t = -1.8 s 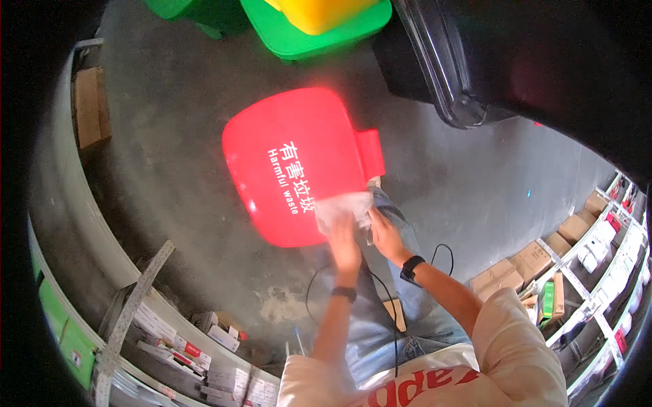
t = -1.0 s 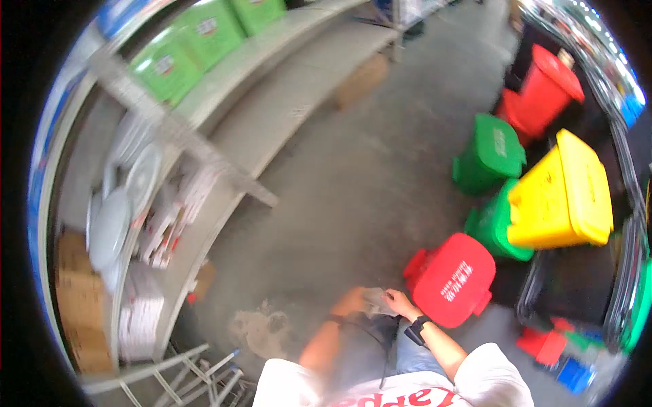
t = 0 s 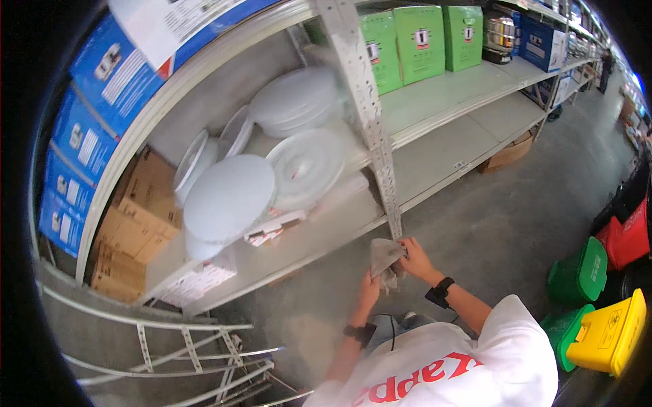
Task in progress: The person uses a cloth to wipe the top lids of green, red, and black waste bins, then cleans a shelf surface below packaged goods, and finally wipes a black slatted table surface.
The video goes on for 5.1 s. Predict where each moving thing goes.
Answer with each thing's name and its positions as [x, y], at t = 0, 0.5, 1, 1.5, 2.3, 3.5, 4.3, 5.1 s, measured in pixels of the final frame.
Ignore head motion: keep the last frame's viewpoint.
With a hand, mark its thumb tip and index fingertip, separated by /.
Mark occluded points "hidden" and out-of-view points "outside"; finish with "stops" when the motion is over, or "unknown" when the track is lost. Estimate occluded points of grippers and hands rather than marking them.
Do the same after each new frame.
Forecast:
grey cleaning cloth: [386, 260] [386, 145] [381, 143] [433, 126] [475, 112] [388, 158] [497, 104] [501, 101]
left hand: [380, 278]/[374, 272] [405, 164]/[393, 153] [387, 151]/[376, 142] [439, 135]/[429, 124] [491, 119]/[479, 110] [397, 172]/[378, 167] [506, 118]/[490, 103] [513, 106]/[500, 99]
right hand: [403, 259]/[398, 244] [404, 151]/[404, 127] [400, 159]/[397, 145] [452, 131]/[446, 119] [495, 123]/[491, 108] [408, 166]/[398, 155] [502, 104]/[498, 100] [508, 102]/[509, 96]

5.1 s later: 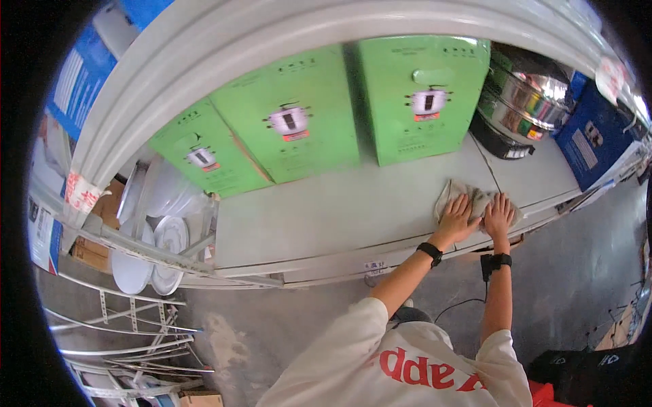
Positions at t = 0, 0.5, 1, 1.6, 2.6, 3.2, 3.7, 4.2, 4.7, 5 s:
grey cleaning cloth: [476, 202] [406, 191] [287, 224] [262, 248] [392, 209] [389, 204] [364, 196] [370, 191] [317, 203] [309, 206]
left hand: [481, 225]/[472, 202] [392, 203]/[386, 186] [278, 240]/[267, 223] [265, 264]/[252, 249] [376, 215]/[364, 195] [373, 208]/[362, 204] [360, 188]/[334, 175] [360, 187]/[335, 176] [307, 209]/[284, 199] [299, 214]/[278, 205]
right hand: [488, 206]/[499, 194] [415, 197]/[434, 182] [291, 232]/[303, 207] [278, 265]/[273, 246] [414, 232]/[412, 213] [405, 229]/[405, 209] [378, 218]/[380, 196] [374, 211]/[384, 190] [322, 233]/[331, 206] [313, 236]/[320, 210]

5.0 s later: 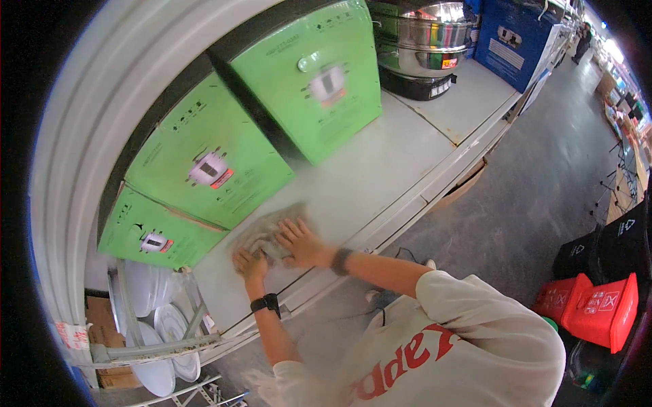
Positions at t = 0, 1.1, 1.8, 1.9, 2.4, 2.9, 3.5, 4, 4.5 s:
grey cleaning cloth: [267, 238] [393, 160] [423, 132] [423, 132] [436, 137] stops
left hand: [262, 251]/[240, 252] [387, 180]/[361, 171] [426, 153]/[412, 141] [429, 152]/[415, 140] [433, 150]/[421, 141] stops
right hand: [284, 265]/[278, 237] [414, 176]/[409, 156] [443, 151]/[432, 131] [443, 152]/[431, 132] [444, 89]/[446, 84] [436, 91]/[438, 87] [431, 91]/[427, 93] [433, 86]/[436, 96] [432, 87]/[435, 95]

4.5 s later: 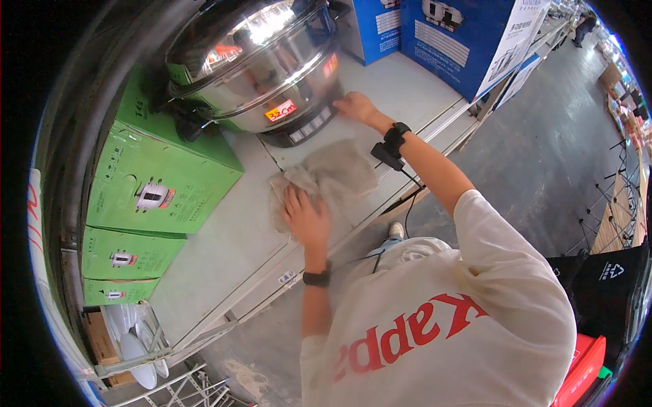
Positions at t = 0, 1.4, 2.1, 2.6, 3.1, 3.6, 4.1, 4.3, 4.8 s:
grey cleaning cloth: [323, 180] hidden [322, 181] [325, 178] [323, 180] [330, 173] [402, 126] [386, 137] [302, 197]
right hand: [334, 106]/[344, 112] [335, 105]/[344, 114] [332, 110]/[340, 116] [333, 107]/[345, 113] [331, 108]/[344, 116] [355, 161]/[348, 140] [414, 128]/[410, 113] [388, 136]/[390, 123] [307, 206]/[306, 182]

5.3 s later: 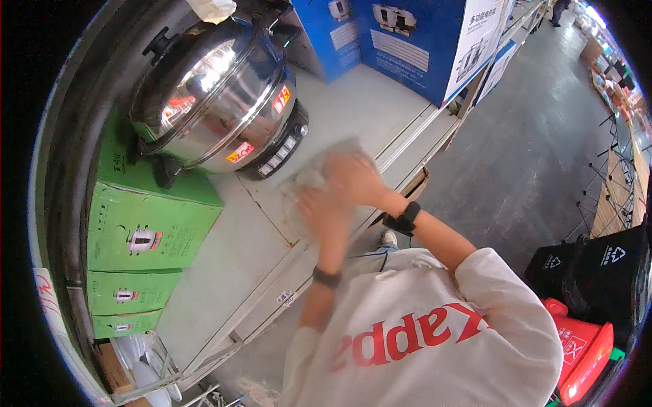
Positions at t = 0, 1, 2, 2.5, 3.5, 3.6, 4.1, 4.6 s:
grey cleaning cloth: [321, 183] [381, 153] [406, 139] [532, 201] [627, 275] [624, 270] [622, 244] [631, 224]
left hand: [336, 201]/[314, 190] [370, 194]/[370, 167] [399, 164]/[400, 141] [520, 200]/[522, 196] [619, 254]/[629, 257] [615, 251]/[623, 251] [615, 224]/[621, 222] [626, 204]/[633, 209]
right hand: [333, 185]/[330, 168] [397, 155]/[399, 133] [414, 162]/[415, 149] [537, 211]/[540, 212] [620, 276]/[628, 285] [618, 271]/[627, 280] [619, 240]/[627, 249] [626, 219]/[636, 230]

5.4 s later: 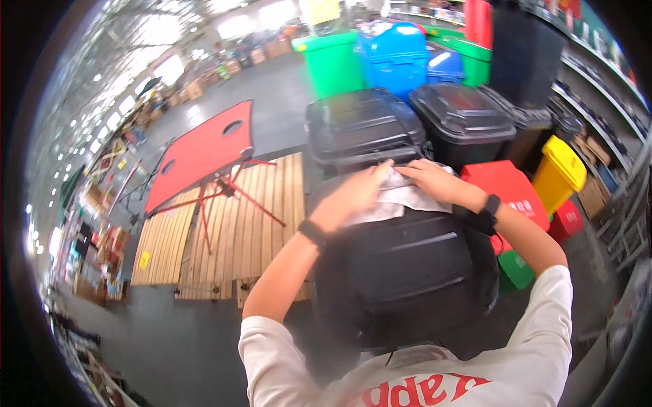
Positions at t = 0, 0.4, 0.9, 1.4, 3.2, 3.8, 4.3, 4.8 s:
grey cleaning cloth: [399, 191] [358, 202] [346, 202] [417, 193] [398, 334] [266, 353] [223, 357] [186, 361]
left hand: [386, 199]/[391, 164] [342, 198]/[344, 176] [323, 197]/[329, 172] [404, 181]/[415, 163] [375, 369]/[385, 356] [287, 367]/[270, 351] [237, 369]/[238, 366] [192, 367]/[189, 365]
right hand: [417, 185]/[400, 172] [375, 197]/[353, 176] [365, 193]/[339, 182] [445, 189]/[427, 173] [402, 366]/[394, 371] [272, 356]/[259, 358] [217, 349]/[207, 346] [180, 345]/[178, 345]

